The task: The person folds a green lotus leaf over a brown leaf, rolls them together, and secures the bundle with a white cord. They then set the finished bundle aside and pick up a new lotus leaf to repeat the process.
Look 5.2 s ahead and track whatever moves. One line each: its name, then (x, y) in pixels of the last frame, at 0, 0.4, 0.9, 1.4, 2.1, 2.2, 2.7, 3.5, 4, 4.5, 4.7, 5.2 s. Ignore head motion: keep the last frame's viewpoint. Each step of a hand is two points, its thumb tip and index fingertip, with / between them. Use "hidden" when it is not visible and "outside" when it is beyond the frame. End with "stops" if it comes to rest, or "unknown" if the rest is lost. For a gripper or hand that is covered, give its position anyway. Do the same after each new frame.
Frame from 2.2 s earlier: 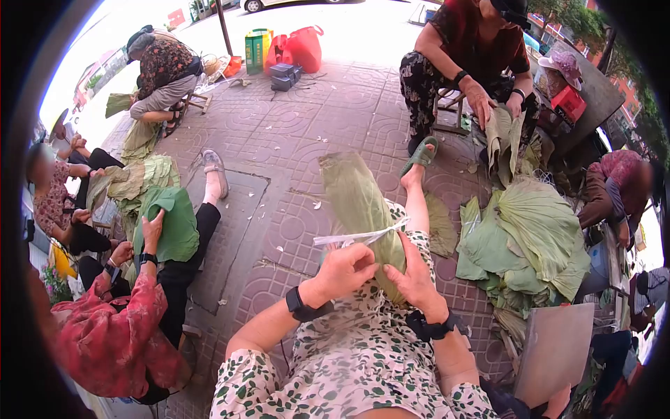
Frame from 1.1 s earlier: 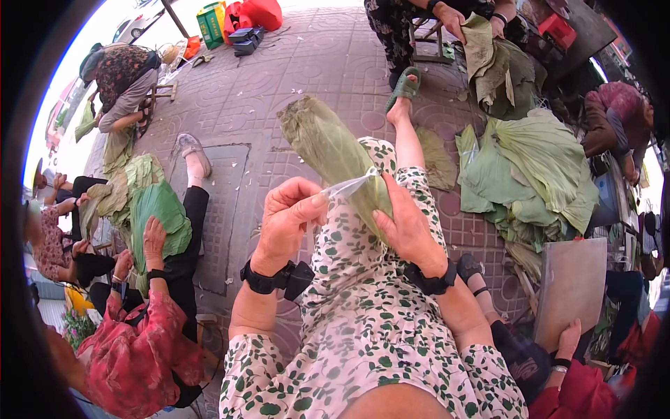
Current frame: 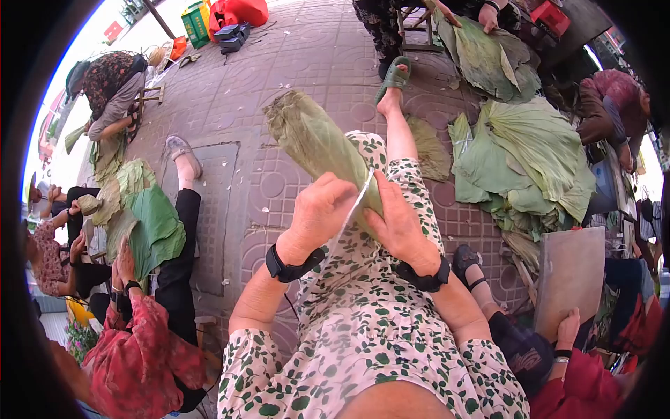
olive-brown dried lotus leaf bundle: (322, 150) (327, 163) (406, 158) (386, 138) (363, 163) (365, 161) (350, 165) (360, 150) (354, 170) (344, 177) (336, 179) (338, 167)
white plastic cord: (358, 199) (323, 242) (299, 188) (352, 210) (419, 178) (426, 188) (453, 221) stops
left hand: (352, 199)/(349, 191) (337, 245)/(331, 243) (265, 191)/(271, 207) (401, 203)/(399, 178) (363, 204)/(375, 186) (360, 204)/(371, 184) (342, 194)/(360, 182) (349, 200)/(358, 178) (334, 214)/(307, 179) (324, 220)/(300, 193) (310, 228)/(304, 211) (324, 222)/(312, 203)
right hand: (369, 212)/(381, 171) (375, 213)/(383, 174) (418, 192)/(405, 177) (402, 212)/(411, 174) (418, 202)/(412, 196) (452, 198)/(445, 196) (469, 264)/(477, 246) (410, 211)/(411, 185) (392, 207)/(389, 190) (380, 213)/(384, 194) (382, 213)/(382, 194) (405, 210)/(396, 194)

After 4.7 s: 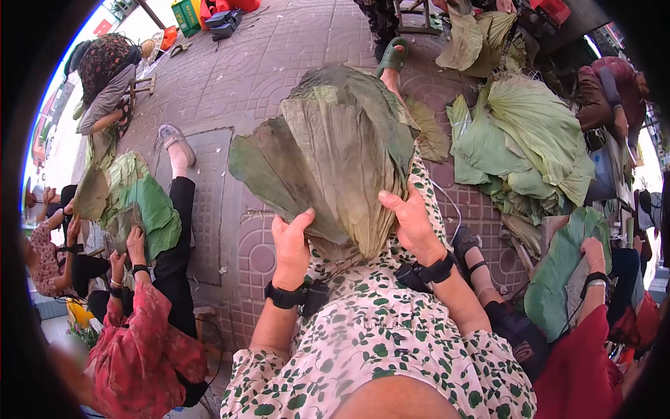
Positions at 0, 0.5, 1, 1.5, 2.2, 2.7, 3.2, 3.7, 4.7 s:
olive-brown dried lotus leaf bundle: (335, 159) (337, 146) (329, 156) (313, 151) (339, 150) (337, 151) (369, 117) (412, 100) (576, 124)
left hand: (308, 210)/(302, 193) (323, 203)/(310, 184) (351, 218)/(337, 189) (346, 216)/(333, 191) (314, 203)/(313, 189) (319, 198)/(310, 178) (347, 174)/(338, 155) (396, 160)/(389, 149) (414, 180)/(415, 168)
right hand: (383, 193)/(382, 174) (407, 190)/(398, 174) (387, 203)/(372, 187) (371, 210)/(363, 187) (373, 209)/(375, 180) (378, 197)/(369, 176) (381, 193)/(376, 169) (403, 187)/(410, 157) (558, 192)/(570, 180)

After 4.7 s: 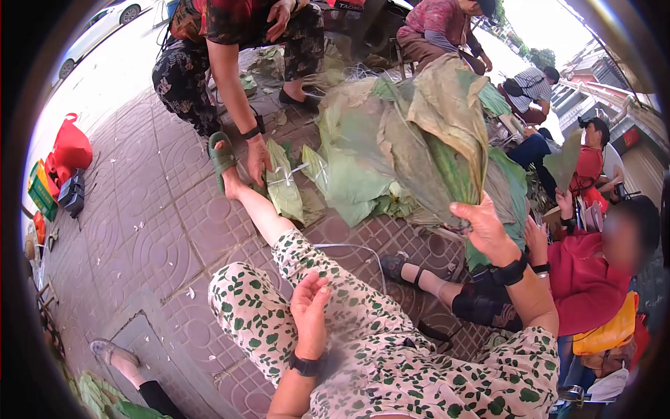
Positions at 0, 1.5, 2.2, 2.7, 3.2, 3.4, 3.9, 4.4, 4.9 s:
olive-brown dried lotus leaf bundle: (440, 136) (424, 108) (402, 127) stops
rolled green lotus leaf bundle: (319, 176) (319, 176) (319, 176) (319, 176) (319, 176) (319, 176) (319, 176) (327, 182) (375, 236)
white plastic cord: (321, 173) (321, 173) (321, 173) (321, 173) (321, 173) (321, 173) (321, 173) (321, 173) (351, 240)
left hand: (324, 289)/(316, 274) (317, 324)/(308, 312) (359, 352)/(350, 344) unknown
right hand: (452, 206)/(456, 182) (439, 151)/(439, 127) (327, 276)/(317, 252) unknown

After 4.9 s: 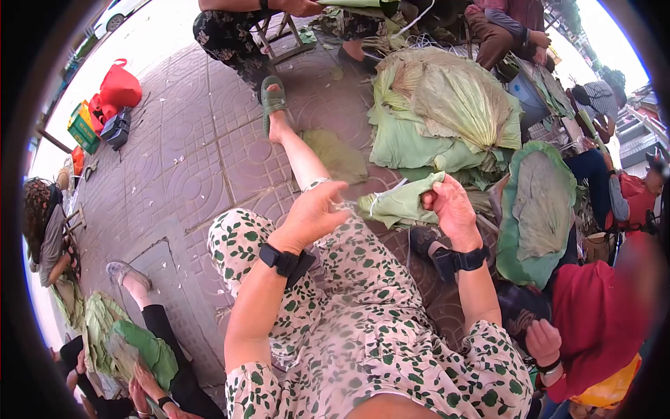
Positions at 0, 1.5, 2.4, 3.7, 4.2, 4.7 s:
rolled green lotus leaf bundle: (401, 203) (322, 142) (259, 211) (274, 234) (266, 242) (264, 241)
white plastic cord: (377, 202) (347, 196) (298, 243) (316, 268) (304, 273) (283, 279)
left hand: (344, 214)/(344, 187) (332, 203)/(330, 190) (259, 256)/(255, 237) (284, 292)/(270, 286) (273, 295)/(265, 292) (249, 299)/(251, 296)
right hand: (439, 184)/(433, 182) (569, 313)/(568, 302) (566, 108)/(522, 58) (290, 297)/(282, 266) (281, 305)/(272, 270) (284, 298)/(271, 269)

